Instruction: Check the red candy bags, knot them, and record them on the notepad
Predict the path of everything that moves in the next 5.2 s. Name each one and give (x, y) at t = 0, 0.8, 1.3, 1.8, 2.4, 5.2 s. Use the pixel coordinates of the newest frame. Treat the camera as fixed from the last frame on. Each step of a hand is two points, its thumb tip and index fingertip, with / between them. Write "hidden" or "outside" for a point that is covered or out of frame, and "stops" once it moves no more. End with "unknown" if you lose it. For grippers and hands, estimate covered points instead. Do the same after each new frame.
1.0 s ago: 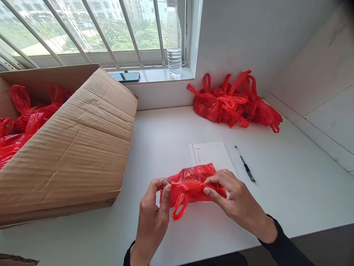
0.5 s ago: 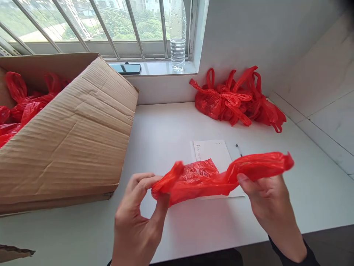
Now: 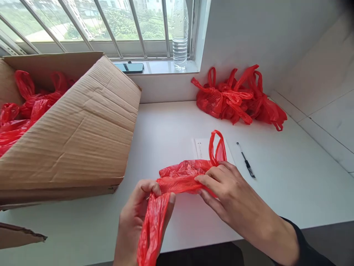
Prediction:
red plastic candy bag: (183, 180) (182, 187) (173, 192) (170, 195) (176, 195) (177, 221)
left hand: (172, 193)/(159, 200) (182, 192)/(173, 204) (160, 184)/(165, 182) (153, 188)/(154, 176) (159, 191)/(160, 175) (210, 230)/(214, 224)
right hand: (203, 185)/(197, 184) (202, 184)/(191, 159) unknown

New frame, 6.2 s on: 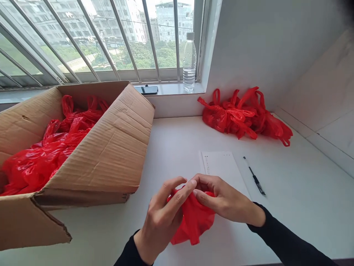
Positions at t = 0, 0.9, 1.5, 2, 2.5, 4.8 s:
red plastic candy bag: (192, 218) (195, 202) (192, 200) (195, 201) (189, 198) (166, 133)
left hand: (180, 194)/(199, 186) (178, 215)/(178, 188) (196, 209)/(201, 187) (167, 191)/(171, 176) (189, 210)/(184, 194) (171, 148)/(171, 141)
right hand: (193, 192)/(189, 196) (225, 185)/(227, 189) (197, 198)/(194, 195) (226, 194)/(226, 200) (207, 216)/(202, 216) (215, 173)/(210, 179)

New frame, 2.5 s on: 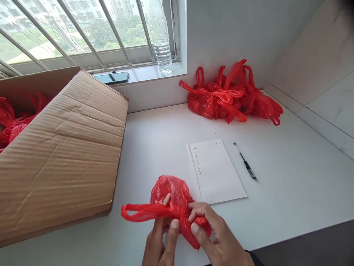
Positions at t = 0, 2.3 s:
red plastic candy bag: (174, 205) (145, 130)
left hand: (175, 220)/(171, 198) (153, 146)/(152, 138)
right hand: (194, 224)/(190, 223) (201, 173)/(197, 178)

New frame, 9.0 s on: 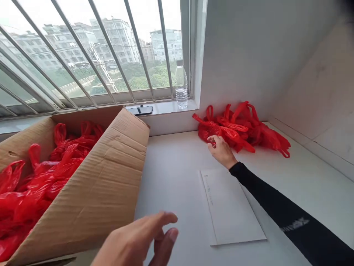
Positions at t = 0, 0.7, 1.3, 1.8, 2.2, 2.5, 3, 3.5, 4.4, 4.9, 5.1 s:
red plastic candy bag: (209, 131) (205, 155) (202, 195) (199, 205) (196, 210) (172, 211) (159, 215) (146, 218) stops
black and clear pen: (263, 199) (263, 199) (263, 199) (263, 199) (263, 199) (259, 189) (248, 186) (217, 246) (242, 201) (249, 216) (252, 217)
right hand: (209, 146)/(208, 142) (216, 158)/(212, 158) (218, 188)/(218, 191) (227, 193)/(228, 195) (219, 203)/(217, 201) (252, 194)/(253, 188) (247, 197)/(247, 194) (193, 256)/(199, 259) (221, 198)/(221, 199) (223, 205)/(219, 202) (224, 204)/(219, 202)

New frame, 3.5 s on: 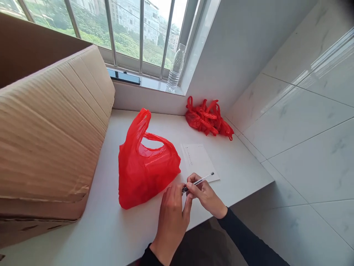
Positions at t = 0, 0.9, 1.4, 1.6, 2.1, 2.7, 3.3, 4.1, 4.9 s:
black and clear pen: (198, 182) (209, 160) (212, 167) (213, 167) (214, 167) (214, 166) (214, 165) (222, 162) (212, 177)
left hand: (189, 195)/(189, 190) (200, 189)/(201, 187) (196, 189)/(201, 187) (196, 188)/(200, 187) (195, 188)/(200, 187) (195, 188)/(201, 187) (195, 188)/(201, 187) (194, 183)/(199, 174) (206, 191)/(211, 196)
right hand: (188, 182)/(190, 186) (198, 159)/(198, 160) (199, 164)/(197, 161) (199, 163)/(197, 161) (199, 165)/(197, 163) (199, 165)/(197, 163) (200, 165)/(197, 163) (208, 165)/(208, 163) (208, 172)/(197, 182)

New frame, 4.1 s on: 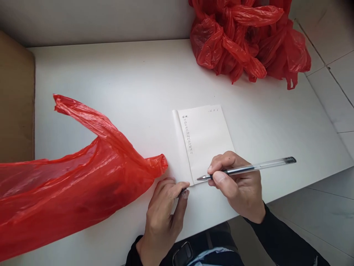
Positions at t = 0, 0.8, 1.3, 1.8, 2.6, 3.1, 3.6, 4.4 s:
red plastic candy bag: (77, 188) (77, 188) (77, 188) (49, 180) (107, 204) (141, 212) (135, 210) (110, 236)
black and clear pen: (247, 169) (217, 200) (257, 143) (240, 115) (234, 130) stops
left hand: (181, 194)/(190, 185) (195, 233)/(204, 244) (132, 239)/(132, 225) (47, 217)/outside unknown
right hand: (210, 173)/(211, 177) (204, 207)/(178, 216) (242, 136)/(236, 156) (232, 115)/(234, 110) unknown

